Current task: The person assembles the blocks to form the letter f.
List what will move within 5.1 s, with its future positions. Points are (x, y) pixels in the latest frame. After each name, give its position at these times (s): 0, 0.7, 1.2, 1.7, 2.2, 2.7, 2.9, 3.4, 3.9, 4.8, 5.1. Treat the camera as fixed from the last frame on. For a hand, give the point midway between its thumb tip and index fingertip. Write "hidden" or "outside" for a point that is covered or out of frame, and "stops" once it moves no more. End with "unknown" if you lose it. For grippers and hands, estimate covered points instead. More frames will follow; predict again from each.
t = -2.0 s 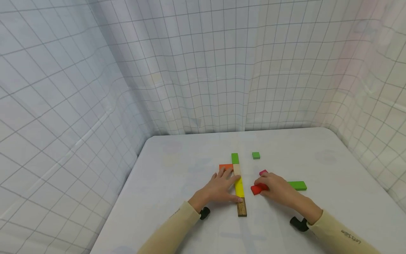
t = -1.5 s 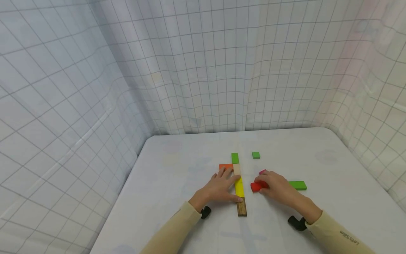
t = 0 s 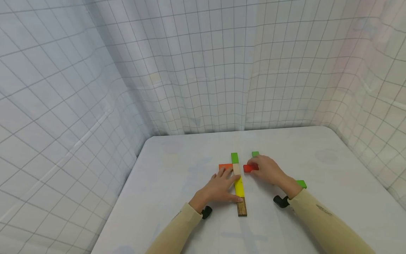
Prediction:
right hand: (243, 169) (240, 166) (239, 167) (238, 167) (240, 164) (247, 162) (252, 162) (269, 166) (279, 179) (284, 186) (284, 186)

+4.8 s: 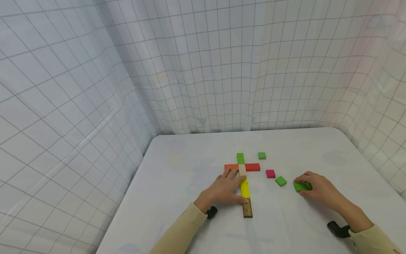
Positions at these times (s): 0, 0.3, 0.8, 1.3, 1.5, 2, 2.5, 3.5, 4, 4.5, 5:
green rectangular block: (303, 186) (303, 185) (301, 181) (296, 174) (294, 170) (287, 163) (280, 156) (261, 149) (254, 149) (249, 148) (245, 149)
right hand: (290, 188) (290, 188) (290, 183) (285, 177) (284, 173) (277, 166) (269, 159) (251, 153) (244, 152) (240, 150) (237, 150)

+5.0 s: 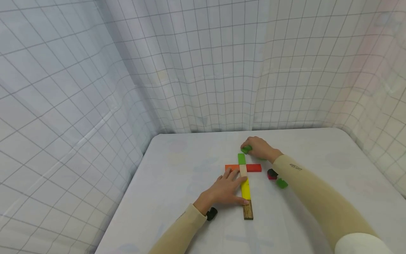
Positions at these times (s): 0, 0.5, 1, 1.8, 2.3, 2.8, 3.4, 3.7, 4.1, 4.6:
right hand: (238, 150) (236, 150) (236, 151) (237, 148) (246, 146) (253, 152) (257, 157) stops

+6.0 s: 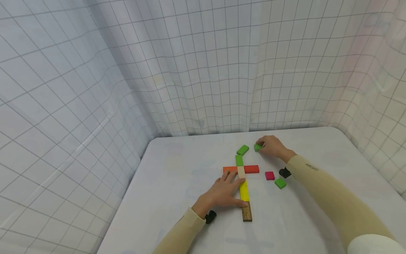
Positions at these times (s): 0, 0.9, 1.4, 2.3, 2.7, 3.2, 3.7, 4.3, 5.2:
right hand: (251, 148) (250, 148) (247, 147) (246, 146) (246, 146) (249, 144) (253, 147) (256, 159) (258, 174)

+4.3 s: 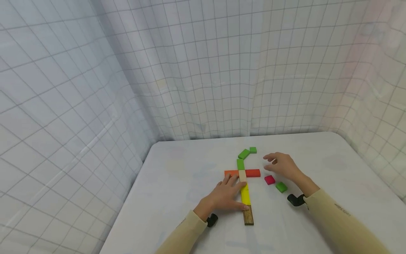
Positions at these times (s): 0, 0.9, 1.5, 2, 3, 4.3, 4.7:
small pink square block: (270, 180) (270, 180) (269, 180) (270, 180) (270, 169) (264, 153) (262, 151)
right hand: (257, 162) (259, 177) (260, 179) (260, 180) (262, 168) (258, 152) (255, 151)

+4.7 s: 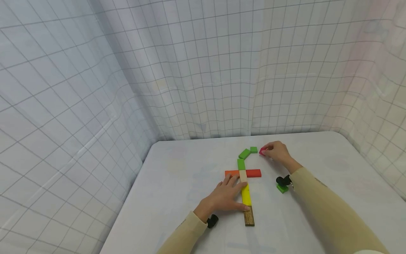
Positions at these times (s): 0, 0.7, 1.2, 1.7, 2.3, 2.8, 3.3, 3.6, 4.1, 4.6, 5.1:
right hand: (256, 151) (256, 150) (256, 150) (256, 150) (260, 148) (260, 147) (263, 153) (266, 159) (268, 174) (270, 184) (269, 185)

